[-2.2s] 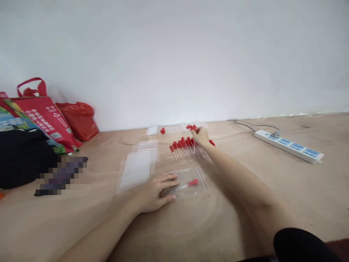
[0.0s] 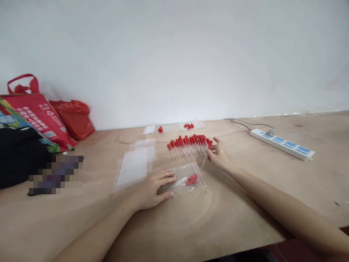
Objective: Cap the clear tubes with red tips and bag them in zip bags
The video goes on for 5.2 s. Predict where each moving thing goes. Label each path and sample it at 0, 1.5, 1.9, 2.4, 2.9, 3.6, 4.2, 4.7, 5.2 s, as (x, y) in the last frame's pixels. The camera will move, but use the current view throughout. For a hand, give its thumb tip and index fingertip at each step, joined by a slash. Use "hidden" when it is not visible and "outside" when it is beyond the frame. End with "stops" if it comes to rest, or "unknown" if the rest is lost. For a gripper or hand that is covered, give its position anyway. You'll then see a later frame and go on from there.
clear tube with red tip: (207, 154) (182, 176) (182, 176) (182, 176) hidden hidden hidden hidden hidden
clear tube with red tip: hidden hidden (199, 144) (209, 155) (192, 165) (182, 175) stops
clear tube with red tip: hidden hidden hidden hidden hidden hidden (208, 143) (206, 150) (203, 159)
left hand: (172, 194)/(177, 180) (173, 194)/(177, 177) (172, 195)/(177, 178) (173, 194)/(177, 177) (173, 193)/(176, 172) unknown
right hand: (206, 149)/(211, 138) (202, 144)/(201, 142) (200, 144)/(200, 139) (206, 154)/(214, 144) (196, 162)/(199, 161) (189, 168)/(188, 174) (205, 143)/(206, 138) (205, 146)/(210, 136) (202, 157)/(207, 149)

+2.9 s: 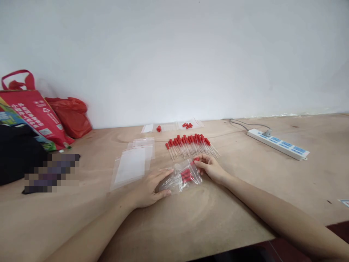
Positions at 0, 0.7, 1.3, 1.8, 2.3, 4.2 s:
clear tube with red tip: (190, 164) (180, 173) (179, 173) (179, 173) (179, 173) hidden
clear tube with red tip: hidden hidden (206, 142) (204, 149) (201, 158) hidden
right hand: (194, 161)/(196, 160) (187, 167)/(186, 173) (203, 142)/(204, 138) (203, 146)/(208, 136) (199, 157)/(205, 148) unknown

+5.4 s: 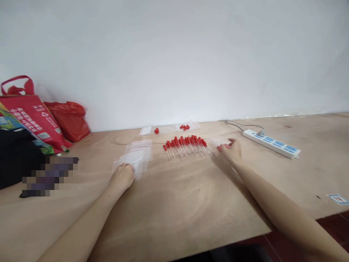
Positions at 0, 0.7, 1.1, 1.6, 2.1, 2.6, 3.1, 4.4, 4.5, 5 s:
clear zip bag: (129, 164) (172, 176) (173, 176) (172, 175) (172, 174) (173, 176) stops
clear tube with red tip: hidden (203, 149) (198, 157) (184, 170) (175, 176) stops
clear tube with red tip: hidden hidden hidden hidden hidden (192, 143) (191, 139) (175, 176) stops
left hand: (132, 167)/(131, 169) (168, 196)/(174, 181) (169, 196)/(174, 181) (168, 196)/(177, 183) unknown
right hand: (222, 147)/(228, 143) (202, 149)/(208, 138) (195, 157)/(202, 147) (188, 168)/(190, 167) (187, 173)/(186, 176) (194, 146)/(193, 142) (193, 144)/(194, 133) (188, 163)/(186, 164) (189, 155)/(188, 156) (184, 148)/(183, 143)

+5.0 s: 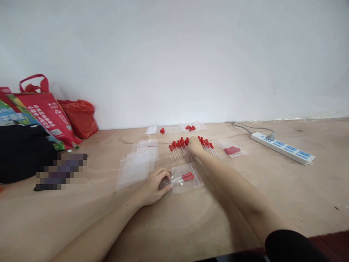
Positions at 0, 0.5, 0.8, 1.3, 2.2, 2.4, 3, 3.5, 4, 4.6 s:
clear tube with red tip: (189, 146) (202, 154) (197, 162) (183, 174) (182, 174) (182, 174) hidden hidden hidden hidden
clear tube with red tip: hidden hidden hidden hidden (189, 145) (193, 141) (192, 164) (180, 170) (180, 171) hidden
clear tube with red tip: hidden hidden hidden hidden hidden hidden hidden hidden (188, 146) (200, 152)
left hand: (172, 185)/(170, 183) (172, 185)/(170, 184) (172, 185)/(173, 178) (172, 185)/(175, 173) (172, 186)/(170, 183) (172, 185)/(171, 183) (172, 185)/(175, 174) (172, 185)/(176, 174) (172, 186)/(176, 178) (171, 186)/(180, 178)
right hand: (190, 148)/(189, 143) (201, 153)/(203, 140) (198, 159)/(199, 154) (193, 168)/(193, 163) (190, 145)/(188, 139) (194, 146)/(196, 135) (195, 159)/(197, 157) (194, 162)/(192, 157) (185, 147)/(186, 142) (199, 148)/(203, 137)

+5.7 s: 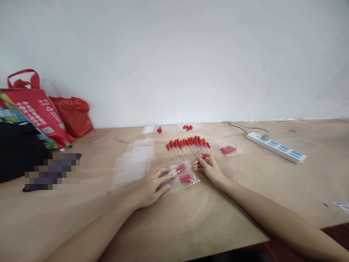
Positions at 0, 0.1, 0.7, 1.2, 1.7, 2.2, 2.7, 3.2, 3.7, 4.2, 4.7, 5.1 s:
clear zip bag: (179, 177) (179, 177) (179, 177) (181, 179) (205, 146) (222, 147) stops
clear zip bag: (130, 167) (130, 167) (130, 167) (130, 167) (130, 167) (130, 164) (128, 167) (167, 172) (167, 172) stops
clear tube with red tip: (199, 160) (193, 164) (180, 174) hidden hidden hidden hidden hidden hidden hidden hidden hidden
clear tube with red tip: hidden hidden hidden hidden hidden hidden (210, 149) (200, 153) (197, 157) (195, 160) (195, 161) (188, 166)
left hand: (168, 185)/(176, 177) (168, 185)/(176, 176) (168, 185)/(176, 176) (169, 188)/(176, 176) (165, 178)/(169, 167) (143, 163)/(132, 157) (136, 163)/(136, 165) (168, 192)/(175, 178) (169, 192)/(176, 180) (169, 197)/(178, 183) stops
right hand: (198, 158)/(202, 156) (195, 160)/(198, 159) (189, 171)/(187, 176) (185, 178)/(189, 175) (217, 142)/(218, 145) (232, 146)/(241, 142) (210, 150)/(212, 148) (199, 152)/(203, 139) (195, 157)/(203, 144) (193, 158)/(198, 149) (194, 160)/(197, 148) (190, 162)/(192, 160)

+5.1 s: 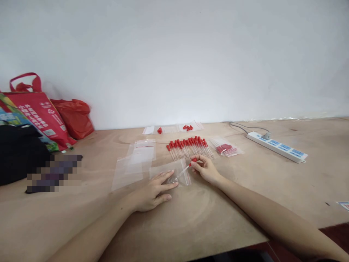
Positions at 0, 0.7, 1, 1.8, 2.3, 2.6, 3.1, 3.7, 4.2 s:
clear zip bag: (170, 174) (169, 176) (171, 178) (177, 180) (178, 181) (177, 180) (176, 181) (178, 179) (179, 179)
clear tube with red tip: (188, 167) (183, 172) (184, 173) (180, 186) stops
clear tube with red tip: hidden hidden hidden hidden (183, 147) (184, 141) (202, 159) (186, 174) (180, 179)
left hand: (169, 197)/(179, 185) (168, 188)/(176, 176) (169, 189)/(177, 177) (169, 193)/(177, 182) (168, 195)/(176, 184) (169, 195)/(177, 184) (169, 195)/(177, 184) (168, 194)/(175, 175) (168, 195)/(176, 180)
right hand: (191, 162)/(192, 160) (187, 172)/(190, 166) (188, 173)/(190, 169) (191, 172)/(190, 175) (183, 150)/(182, 146) (188, 147)/(186, 138) (200, 157)/(206, 149) (190, 174)/(188, 172) (193, 163)/(191, 165)

